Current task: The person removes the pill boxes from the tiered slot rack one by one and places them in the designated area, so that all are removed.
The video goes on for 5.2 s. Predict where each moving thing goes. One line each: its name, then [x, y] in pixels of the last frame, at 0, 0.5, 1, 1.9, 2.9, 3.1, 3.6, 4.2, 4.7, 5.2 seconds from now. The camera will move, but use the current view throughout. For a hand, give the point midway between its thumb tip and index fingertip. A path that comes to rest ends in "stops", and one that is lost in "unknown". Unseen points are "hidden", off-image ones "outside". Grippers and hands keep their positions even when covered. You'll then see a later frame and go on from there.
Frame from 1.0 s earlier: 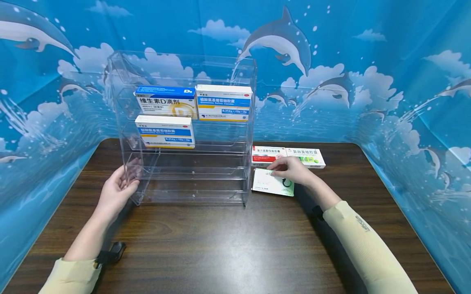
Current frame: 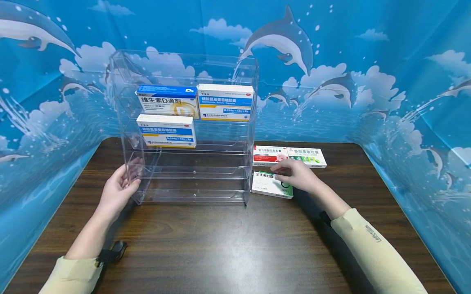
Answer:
white and green medicine box: [272, 185] [273, 184] [273, 179] [274, 175] [274, 174] [264, 183] stops
right hand: [268, 175] [274, 189] [274, 185] [273, 180] [273, 178] [274, 173] [264, 157] [226, 141] [200, 133] [190, 128]

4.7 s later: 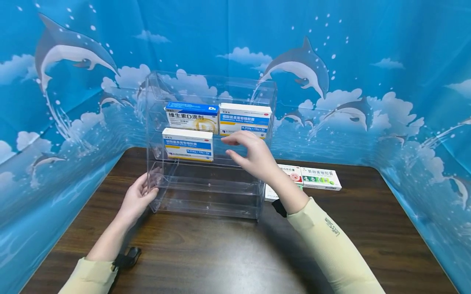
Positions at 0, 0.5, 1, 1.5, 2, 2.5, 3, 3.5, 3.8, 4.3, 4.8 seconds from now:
white, blue and yellow medicine box: [188, 145] [188, 145] [185, 145] [180, 145] [176, 145] [176, 144] [189, 135] [226, 135] [263, 140] [318, 153] [327, 178]
right hand: [219, 146] [210, 141] [206, 142] [198, 144] [193, 147] [192, 143] [206, 130] [251, 130] [287, 134] [342, 149] [347, 173]

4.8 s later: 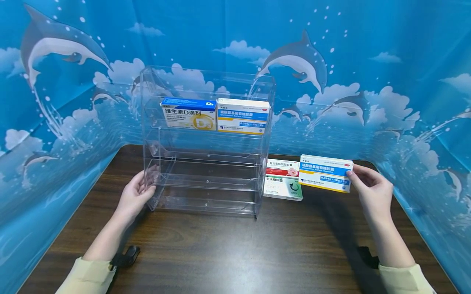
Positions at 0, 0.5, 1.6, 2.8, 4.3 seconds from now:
white, blue and yellow medicine box: [325, 173] [328, 187] [328, 192] stops
right hand: [345, 168] [347, 181] [343, 190] [332, 197] [327, 195]

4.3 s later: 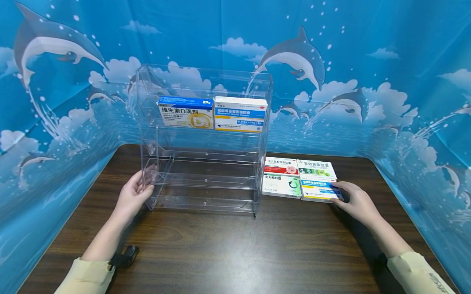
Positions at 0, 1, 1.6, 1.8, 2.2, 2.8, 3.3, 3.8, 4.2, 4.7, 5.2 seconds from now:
white, blue and yellow medicine box: [240, 114] [240, 114] [240, 114] [240, 114] [240, 114] [240, 114] [240, 115] [239, 115] [240, 102] [244, 82] [274, 112]
right hand: [326, 193] [320, 158] [295, 122] [281, 114] [256, 106] [234, 103] [228, 103] [227, 103] [229, 90] [239, 68] [272, 99]

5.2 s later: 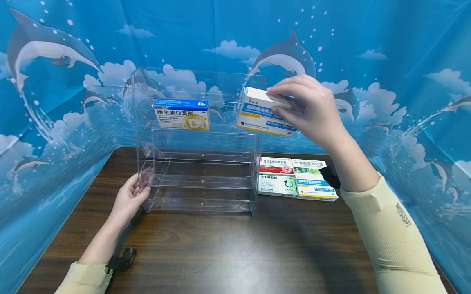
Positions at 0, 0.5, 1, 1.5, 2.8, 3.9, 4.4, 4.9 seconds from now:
white, blue and yellow medicine box: [268, 113] [288, 150] [291, 178] [288, 202] [282, 219] [282, 215] [281, 209] [280, 207]
right hand: [265, 100] [283, 140] [285, 169] [279, 192] [271, 206] [279, 220] [276, 215] [276, 212]

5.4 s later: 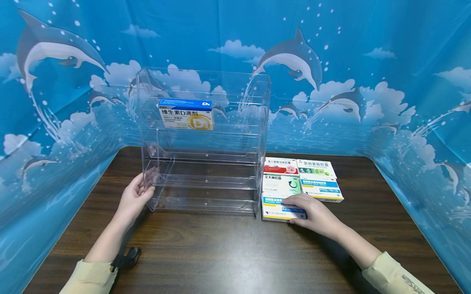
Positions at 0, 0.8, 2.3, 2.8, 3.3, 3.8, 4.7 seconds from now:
blue-topped vitamin D box: [186, 114] [186, 114] [186, 114] [186, 115] [183, 114] [184, 114] [192, 97]
right hand: [280, 212] [267, 187] [210, 110] [204, 105] [200, 107] [200, 106] [210, 88]

